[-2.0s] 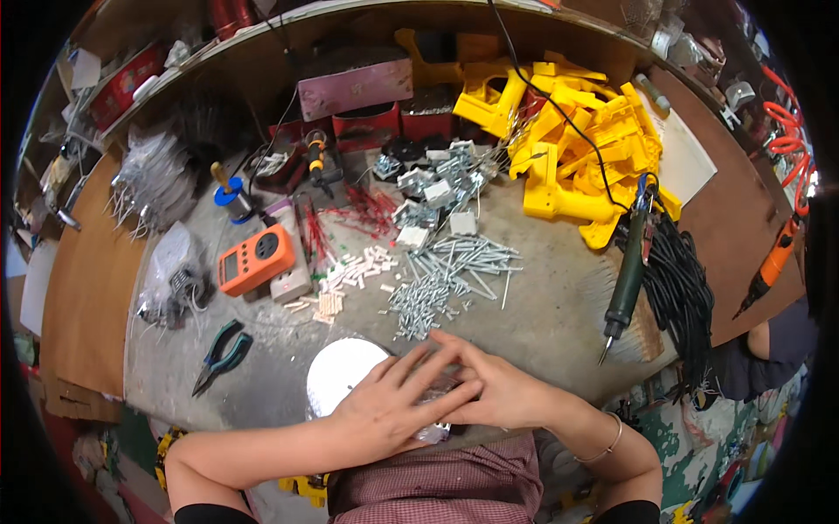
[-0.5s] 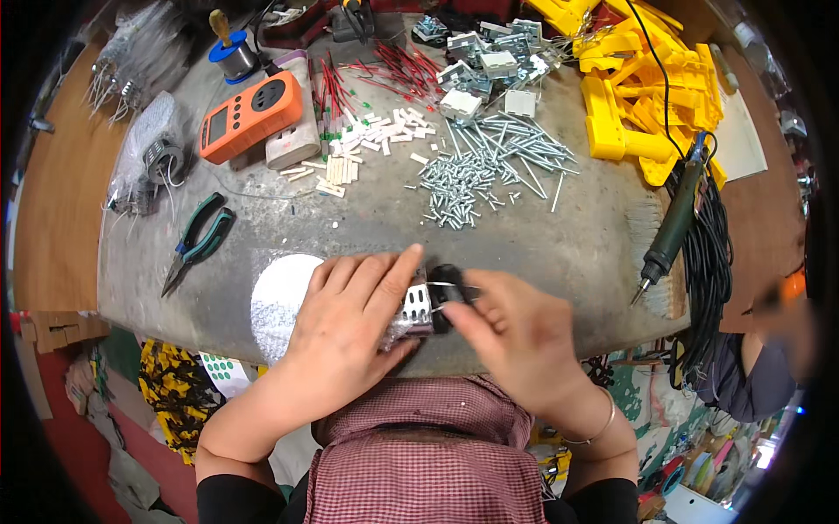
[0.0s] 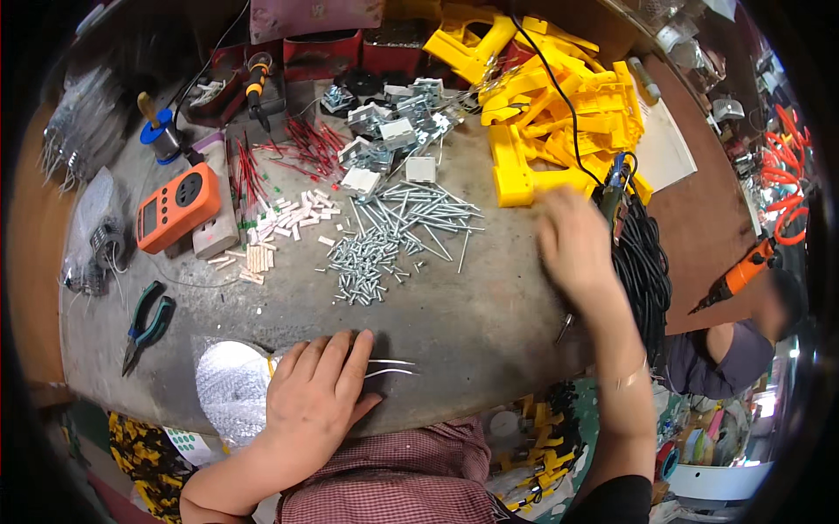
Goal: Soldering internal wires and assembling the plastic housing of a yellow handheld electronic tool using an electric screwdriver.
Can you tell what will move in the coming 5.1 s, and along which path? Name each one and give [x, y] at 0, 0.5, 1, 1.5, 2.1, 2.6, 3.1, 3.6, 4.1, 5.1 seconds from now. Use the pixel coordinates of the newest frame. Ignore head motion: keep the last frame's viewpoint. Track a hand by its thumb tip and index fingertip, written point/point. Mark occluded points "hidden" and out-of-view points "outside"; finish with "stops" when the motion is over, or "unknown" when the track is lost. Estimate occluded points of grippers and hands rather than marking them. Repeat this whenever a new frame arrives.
bubble-wrapped round heating plate: [260, 386] [274, 389] [200, 413] [200, 413] [200, 413] [200, 413] [209, 398] [256, 379] [248, 384] [256, 374]
yellow plastic housing half: [527, 181] [436, 306] [257, 370] [290, 319] [320, 334] [317, 354] [366, 325] [395, 340] [396, 349] [383, 348]
pair of long silver screws: hidden hidden hidden [393, 359] [350, 404] [244, 495] [382, 408] [426, 373] [422, 376] [413, 382]
dark green electric screwdriver: [607, 210] [607, 210] [607, 210] [607, 210] [607, 210] [607, 210] [607, 210] [607, 210] [607, 210] [537, 302]
left hand: [366, 403]/[365, 338] [292, 436]/[236, 354] [259, 423]/[267, 345] [312, 398]/[307, 306] [335, 391]/[303, 328] [341, 394]/[291, 323] [379, 443]/[354, 318] [371, 406]/[348, 336] [371, 407]/[417, 364] [373, 399]/[398, 327]
right hand: [536, 231]/[529, 211] [487, 329]/[480, 290] [470, 224]/[477, 208] [445, 321]/[433, 302] [383, 365]/[371, 328] [332, 421]/[325, 421] [477, 341]/[421, 290] [438, 368]/[416, 311] [530, 303]/[560, 247] [614, 268]/[574, 245]

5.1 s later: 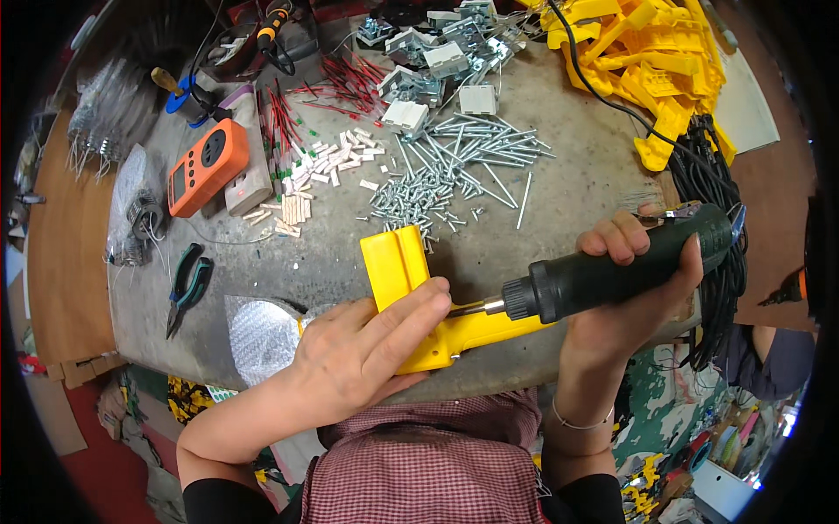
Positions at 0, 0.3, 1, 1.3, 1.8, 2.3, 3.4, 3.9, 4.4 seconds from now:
yellow plastic housing half: [426, 314] [429, 319] [439, 311] [439, 312] [440, 314] [437, 317] [443, 308] stops
dark green electric screwdriver: [610, 272] [607, 266] [573, 275] [580, 265] [583, 264] [576, 262] [608, 326] [599, 327] [599, 329]
left hand: [415, 366]/[442, 293] [417, 371]/[445, 298] [405, 377]/[374, 309] [412, 392]/[379, 313] [413, 389]/[384, 316] [404, 385]/[382, 315] [375, 373]/[363, 301] [389, 379]/[364, 300] [397, 382]/[369, 301]
right hand: [699, 243]/[657, 206] [692, 242]/[647, 211] [684, 239]/[646, 210] [676, 224]/[637, 204] [685, 224]/[642, 203] [679, 217]/[635, 202] [703, 294]/[672, 261] [694, 301]/[660, 274] [700, 309]/[661, 281]

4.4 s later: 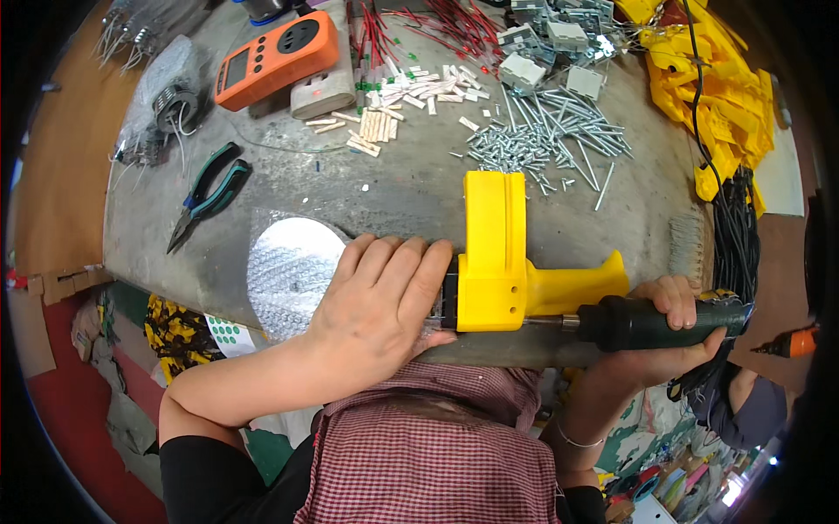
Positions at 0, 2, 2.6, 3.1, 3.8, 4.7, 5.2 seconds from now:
bubble-wrapped round heating plate: [317, 279] [257, 264] [257, 264] [291, 276] [299, 268] stops
yellow plastic housing half: [511, 271] [418, 311] [418, 311] [454, 283] [444, 309] [459, 289] [448, 300]
dark green electric screwdriver: [653, 322] hidden [712, 264] stops
LED with red and black wires: hidden hidden [468, 89] [553, 263] [514, 308] [526, 279] [515, 296]
left hand: [442, 341]/[447, 245] [205, 476]/[193, 460] [260, 519]/[243, 507] [434, 338]/[417, 308] [449, 323]/[433, 235] [445, 315]/[432, 228] [445, 316]/[433, 235]
right hand: [724, 330]/[702, 295] [492, 53]/[493, 38] [484, 105]/[477, 85] [513, 262]/[520, 246] [493, 289]/[478, 275] [499, 294]/[496, 271] [497, 310]/[493, 292]

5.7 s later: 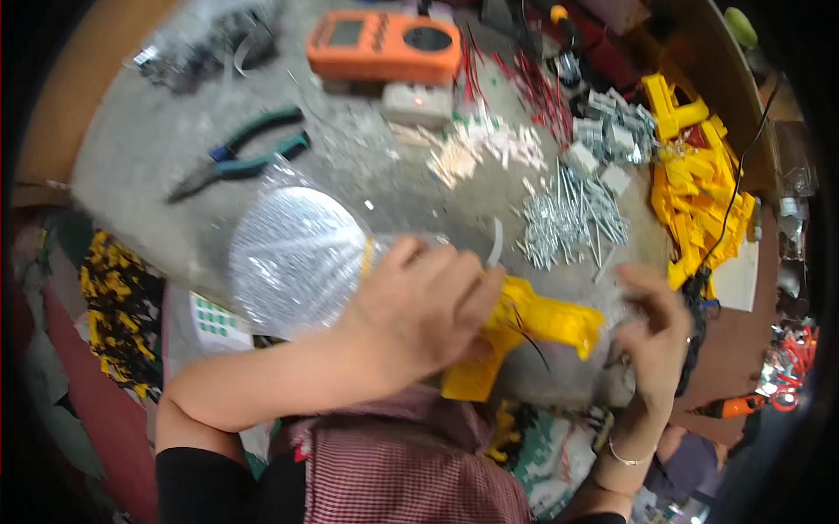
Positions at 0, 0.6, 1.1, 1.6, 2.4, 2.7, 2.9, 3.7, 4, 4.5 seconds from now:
bubble-wrapped round heating plate: [330, 265] [322, 329] [324, 275] [336, 270] [332, 276] [333, 276] [356, 294] [349, 283] [342, 278] [342, 281]
yellow plastic housing half: [514, 325] [515, 340] [516, 353] [487, 362] [479, 357] [492, 356] [492, 410] [523, 353] [504, 357] [516, 351]
LED with red and black wires: [522, 327] hidden hidden hidden [483, 323] [488, 333] [494, 341] [514, 371] [514, 365] [511, 364]
left hand: [472, 346]/[499, 272] [526, 379]/[539, 341] [500, 349]/[511, 312] [487, 306]/[521, 272] [479, 307]/[499, 276] [481, 311]/[502, 281] [511, 350]/[563, 328] [500, 337]/[514, 332] [494, 315]/[504, 303] [499, 330]/[507, 318]
right hand: [612, 318]/[626, 293] [509, 382]/[543, 345] [510, 356]/[541, 335] [497, 328]/[508, 316] [493, 338]/[506, 329] [504, 366]/[509, 356] [508, 347]/[510, 317] [548, 330]/[553, 321] [534, 337]/[532, 324] [539, 325]/[545, 318]

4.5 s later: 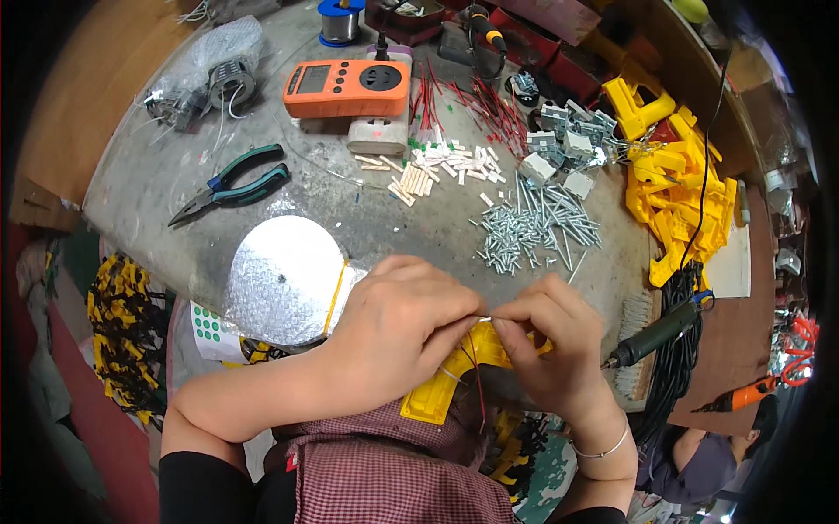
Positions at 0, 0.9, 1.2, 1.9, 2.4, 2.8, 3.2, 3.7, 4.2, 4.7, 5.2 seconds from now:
bubble-wrapped round heating plate: [315, 286] [315, 286] [315, 286] [315, 286] [315, 286] [315, 286] [315, 286] [315, 286] [315, 286] [310, 298] [302, 250]
yellow plastic housing half: [465, 356] [465, 356] [465, 356] [465, 356] [465, 356] [465, 356] [465, 356] [465, 356] [465, 356] [467, 341] [399, 289]
LED with red and black wires: [473, 360] [473, 356] [472, 359] [471, 291] [473, 351] [460, 337] stops
left hand: [461, 329]/[467, 317] [460, 324]/[469, 312] [457, 324]/[469, 314] [453, 339]/[469, 333] [448, 333]/[457, 323] [439, 360]/[452, 355] [440, 372]/[461, 363] [433, 365]/[453, 365] [434, 366]/[451, 364] [401, 353]/[430, 342] [326, 298]/[344, 217]
right hand: [501, 323]/[504, 314] [492, 317]/[498, 308] [484, 330]/[492, 323] [472, 349]/[481, 337] [442, 374]/[451, 353] [477, 379]/[479, 368] [462, 377]/[467, 379] [454, 388]/[456, 387] [461, 405]/[453, 396] [523, 360]/[531, 359] [720, 339]/[720, 342]

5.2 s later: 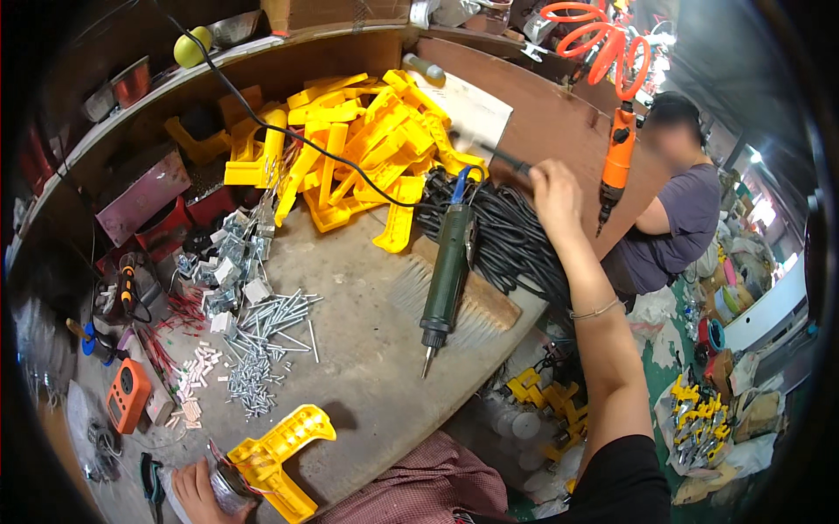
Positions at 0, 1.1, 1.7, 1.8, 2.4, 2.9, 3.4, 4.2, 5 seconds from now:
black power cord: [511, 162] [353, 362] [338, 356] [332, 357] [327, 371] [337, 364] [337, 365] [320, 371] [296, 383]
small white insulating sleeves: hidden hidden [203, 412] [198, 419] [244, 481] [256, 483] [272, 492] hidden hidden
left hand: [250, 501]/[200, 457] [352, 517]/[341, 507] [201, 415]/[200, 412] [196, 423]/[191, 415] [250, 482]/[251, 478] [256, 487]/[254, 478] [274, 493]/[259, 485] [282, 494]/[270, 483] [278, 479]/[262, 470]
right hand: [533, 170]/[539, 169] [400, 492]/[374, 481] [322, 459]/[320, 457] [311, 462]/[307, 458] [304, 478]/[305, 472] [301, 481]/[303, 475] [324, 481]/[323, 471] [308, 466]/[316, 462] [290, 463]/[293, 455]

